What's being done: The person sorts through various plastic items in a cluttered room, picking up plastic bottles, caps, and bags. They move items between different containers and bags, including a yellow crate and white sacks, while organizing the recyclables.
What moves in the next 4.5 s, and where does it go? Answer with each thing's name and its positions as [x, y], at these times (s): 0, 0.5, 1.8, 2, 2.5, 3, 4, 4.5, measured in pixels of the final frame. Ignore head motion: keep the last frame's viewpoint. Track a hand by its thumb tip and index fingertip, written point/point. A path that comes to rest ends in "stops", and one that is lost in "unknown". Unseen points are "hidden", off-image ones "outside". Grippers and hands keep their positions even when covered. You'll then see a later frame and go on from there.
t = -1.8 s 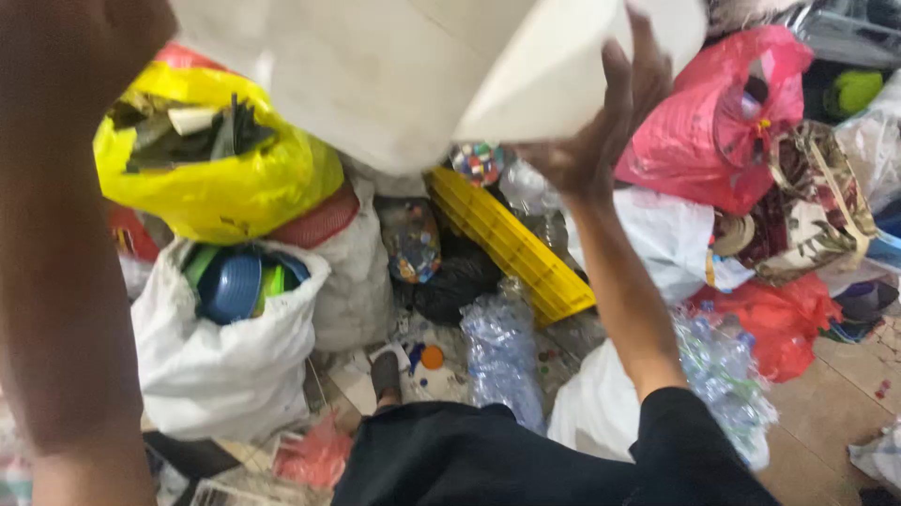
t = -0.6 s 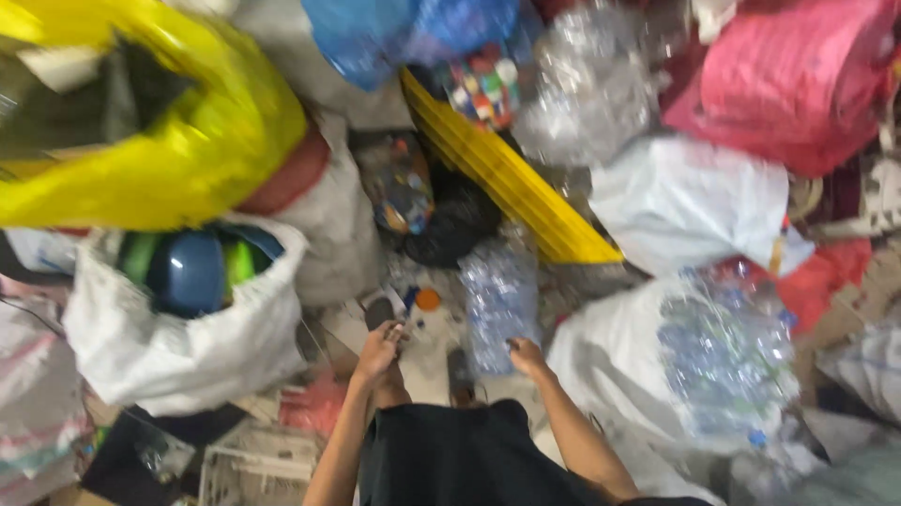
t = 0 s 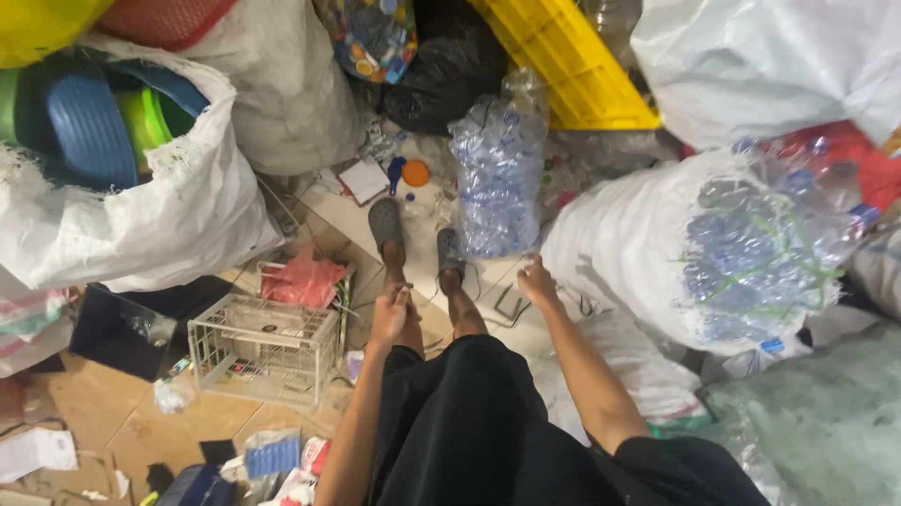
clear bag of colorful bottle caps: [373, 35] [373, 35] [357, 7] [358, 8] outside [408, 120] [473, 186] [467, 185]
left hand: [407, 288]/[412, 287] [390, 253]/[387, 239] [357, 198]/[360, 197] [354, 191]/[357, 190] [354, 178]/[359, 176] [372, 168]/[376, 163] [411, 127]/[407, 126] [423, 150]/[406, 141]
right hand: [520, 274]/[531, 257] [455, 210]/[481, 186] outside outside [388, 67]/[387, 70] [434, 179]/[436, 186] [492, 240]/[490, 247] [489, 237]/[491, 249]

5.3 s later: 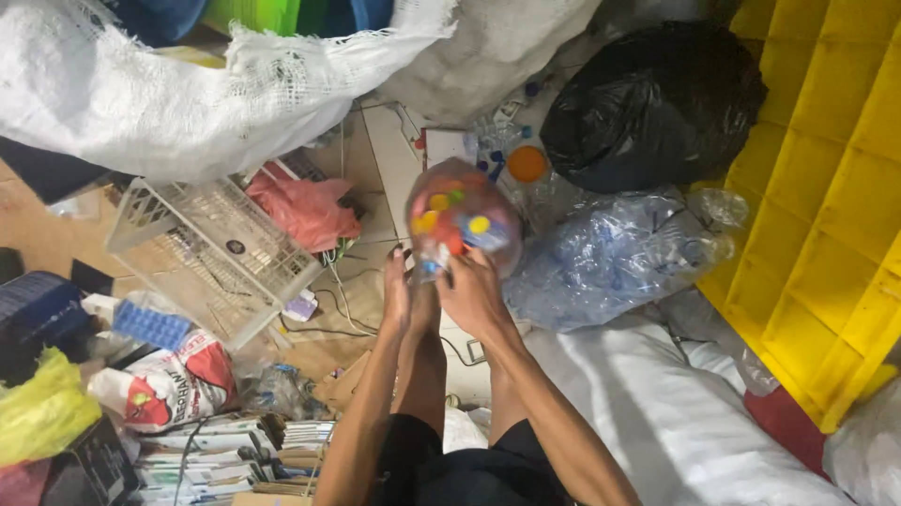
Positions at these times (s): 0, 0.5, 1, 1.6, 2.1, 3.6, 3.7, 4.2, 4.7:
clear bag of colorful bottle caps: [462, 221] [404, 188] [538, 181] stops
black plastic bag: [650, 110] [650, 110] [650, 110] [616, 135] [601, 138] [746, 42] [744, 54] [663, 143] [664, 135]
left hand: [395, 252]/[406, 245] [367, 262]/[363, 260] [489, 229]/[477, 208] [526, 243]/[525, 237] [536, 246]/[532, 234] [566, 237]/[566, 223] [568, 241]/[568, 225] [611, 241]/[610, 222] [642, 179]/[649, 171]
right hand: [439, 275]/[443, 268] [406, 246]/[400, 216] [660, 176]/[690, 160] [591, 197]/[591, 178] [601, 206]/[617, 187] [816, 61]/[836, 35] [806, 84]/[852, 47] [705, 208]/[746, 182] [685, 217]/[709, 205]

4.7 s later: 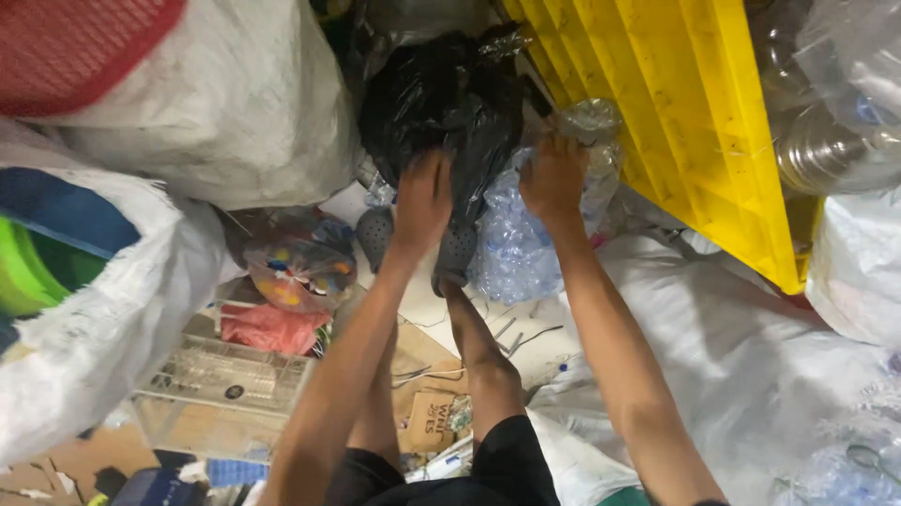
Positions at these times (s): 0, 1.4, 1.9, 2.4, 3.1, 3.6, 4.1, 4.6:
black plastic bag: [441, 115] hidden outside outside outside outside outside outside
tied clear bag of crushed bottles: [535, 225] [571, 199] [548, 119] [524, 121] [489, 111] [482, 96] [525, 104] [556, 53]
right hand: [527, 161]/[541, 140] [530, 239]/[542, 235] [544, 196]/[560, 184] [530, 183]/[588, 187] [455, 220]/[461, 220] [458, 174]/[473, 181] [517, 182]/[521, 189] [474, 140]/[489, 106]

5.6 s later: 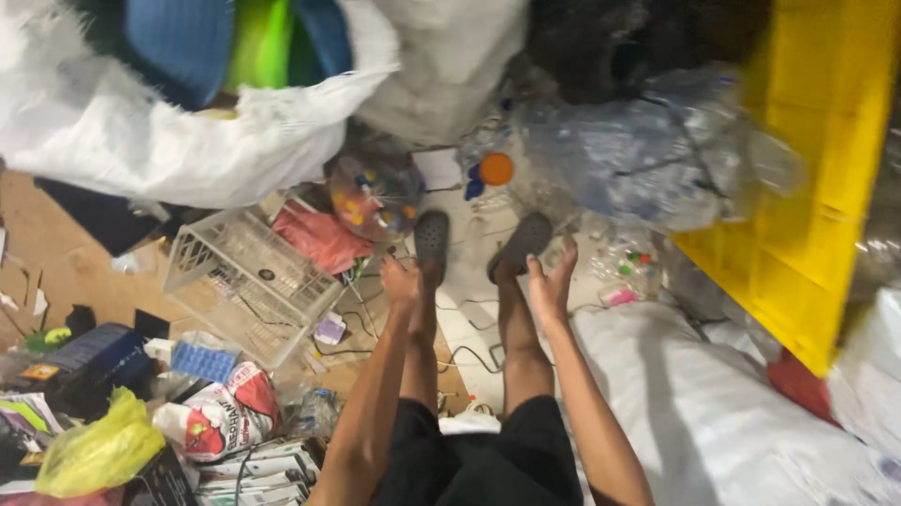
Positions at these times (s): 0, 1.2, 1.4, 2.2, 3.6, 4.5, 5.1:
clear bag of colorful bottle caps: [374, 193] [400, 182] [429, 206] outside outside stops
white sack of bottles with green string: [732, 422] [732, 422] [732, 422] [732, 422] [732, 422] [786, 448] [774, 444]
left hand: [415, 259]/[392, 250] [389, 219]/[378, 208] [412, 243]/[399, 228] outside [551, 458]/[540, 438] outside outside
right hand: [532, 262]/[566, 237] [464, 278]/[488, 246] [431, 291]/[492, 231] outside outside outside outside

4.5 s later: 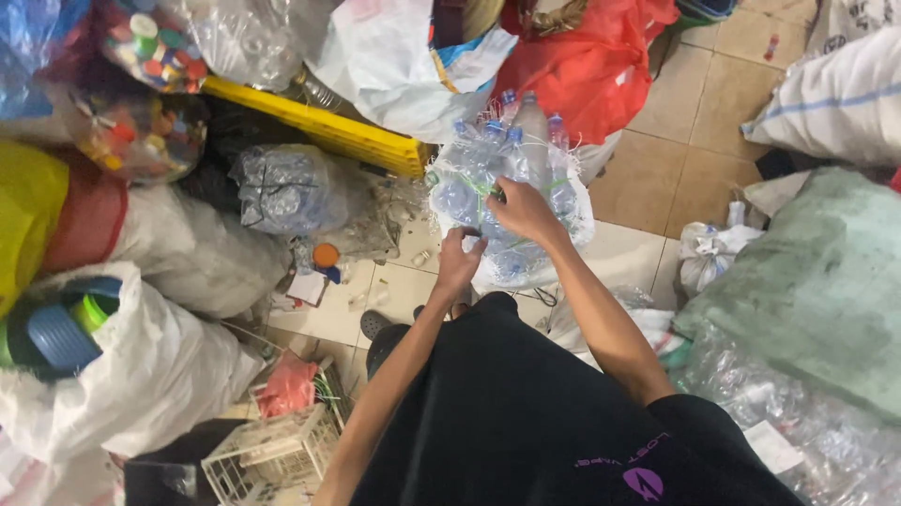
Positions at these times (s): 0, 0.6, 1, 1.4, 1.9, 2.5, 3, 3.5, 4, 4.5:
white sack of bottles with green string: [510, 197] [520, 201] [511, 205] [479, 202] [392, 199] [352, 191] [351, 180] [379, 211] [335, 197] [325, 195]
left hand: [485, 240]/[475, 233] [499, 241]/[488, 219] [421, 286]/[423, 277] [430, 322]/[389, 272] [369, 302]/[293, 260] [310, 265]/[298, 275] [275, 261]/[293, 264] [298, 305]/[323, 297] [249, 266]/[268, 283] [248, 253]/[269, 272]
right hand: [486, 200]/[500, 197] [489, 173]/[485, 178] [488, 197]/[504, 213] [419, 185]/[430, 203] [297, 206]/[306, 210] [239, 165]/[241, 177] [217, 182]/[213, 174] [369, 224]/[394, 188] [312, 235]/[326, 197] [319, 230]/[333, 186]

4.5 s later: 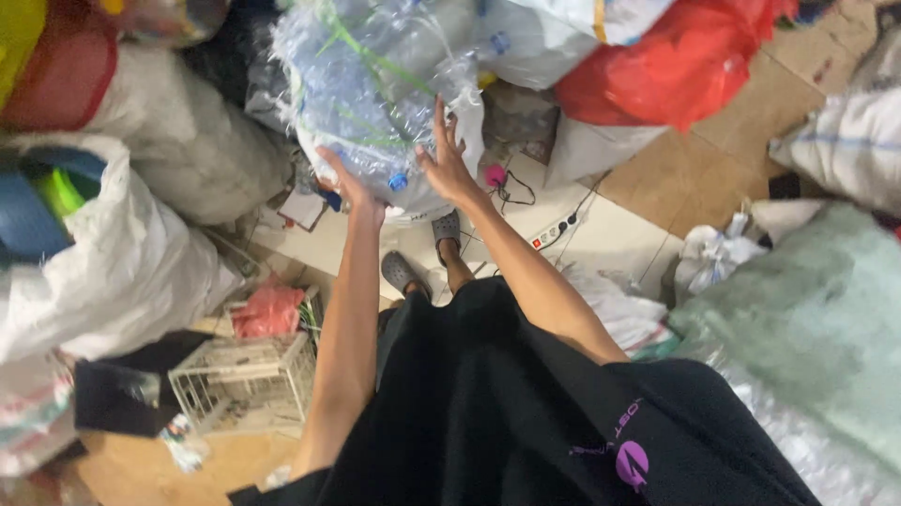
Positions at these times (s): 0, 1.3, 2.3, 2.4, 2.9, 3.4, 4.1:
white sack of bottles with green string: [383, 101] [429, 198] stops
small clear plastic bottle: hidden hidden [494, 196] [494, 196] [492, 202] [553, 191] [350, 36]
crumpled clear plastic bottle: hidden hidden [515, 183] [515, 183] [513, 183] [578, 158] [512, 86]
left hand: [325, 152]/[329, 178] [423, 225]/[420, 216] [499, 217]/[488, 208] [495, 218]/[485, 205] [485, 226]/[476, 210] [542, 206]/[534, 188] [387, 64]/[352, 41]
right hand: [417, 146]/[446, 97] [542, 244]/[536, 239] [503, 200]/[507, 185] [499, 204]/[504, 188] [498, 205]/[506, 190] [565, 173]/[569, 165] [511, 117]/[518, 86]

